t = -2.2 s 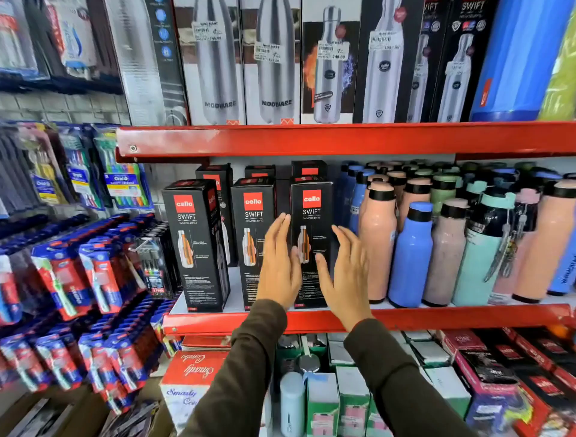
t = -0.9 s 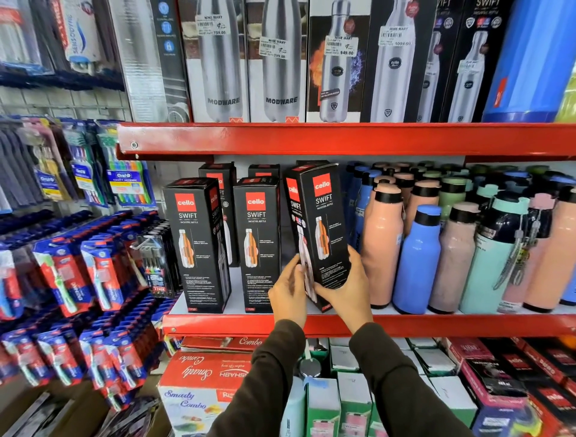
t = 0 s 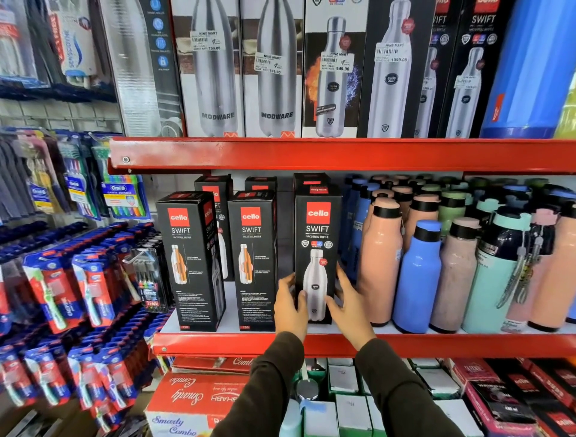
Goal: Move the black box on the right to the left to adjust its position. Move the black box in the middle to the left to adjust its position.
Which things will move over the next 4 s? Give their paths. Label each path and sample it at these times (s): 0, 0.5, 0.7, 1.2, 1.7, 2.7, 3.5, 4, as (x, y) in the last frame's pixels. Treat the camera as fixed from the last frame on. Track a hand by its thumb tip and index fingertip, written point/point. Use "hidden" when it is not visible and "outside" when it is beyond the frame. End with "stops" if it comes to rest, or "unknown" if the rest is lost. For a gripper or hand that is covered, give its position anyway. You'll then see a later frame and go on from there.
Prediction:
left hand: (302, 292)/(295, 276) (304, 293)/(297, 279) (305, 294)/(297, 279) (295, 293)/(294, 281) (242, 289)/(232, 276) (234, 282)/(235, 263) (242, 293)/(235, 279) (242, 293)/(235, 279)
right hand: (327, 299)/(335, 262) (331, 299)/(336, 264) (330, 299)/(336, 267) (331, 299)/(336, 286) (267, 303)/(280, 277) (236, 302)/(277, 262) (269, 302)/(277, 273) (270, 301)/(279, 272)

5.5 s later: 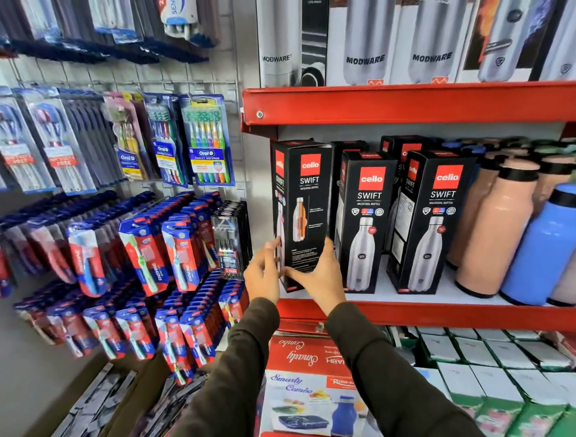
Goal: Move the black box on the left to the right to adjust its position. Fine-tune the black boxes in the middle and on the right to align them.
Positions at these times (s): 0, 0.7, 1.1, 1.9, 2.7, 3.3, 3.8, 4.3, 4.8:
black Cello Swift bottle box: (301, 214) (293, 218) (300, 221) (300, 226) stops
left hand: (272, 244)/(282, 240) (282, 252)/(275, 234) (288, 258)/(281, 239) (274, 252)/(282, 239) (309, 270)/(302, 250) (351, 250)/(337, 233) (357, 261)/(343, 244) (362, 268)/(343, 251) (426, 259)/(402, 239)
right hand: (282, 269)/(313, 237) (307, 263)/(319, 230) (315, 268)/(322, 234) (322, 273)/(320, 250) (382, 271)/(381, 253) (382, 257)/(383, 240) (391, 270)/(390, 250) (418, 272)/(418, 254) (453, 254)/(454, 238)

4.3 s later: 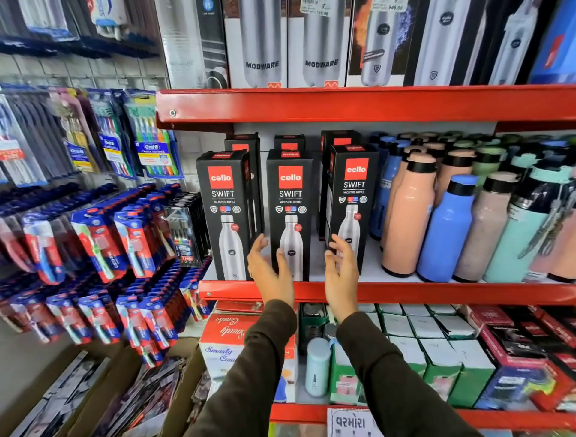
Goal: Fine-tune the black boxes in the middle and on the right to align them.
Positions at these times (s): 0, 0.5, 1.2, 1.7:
left hand: (279, 250)/(264, 236) (339, 242)/(323, 225) (335, 244)/(325, 231) (337, 249)/(326, 235)
right hand: (329, 254)/(331, 238) (367, 238)/(372, 223) (362, 249)/(367, 234) (363, 254)/(368, 236)

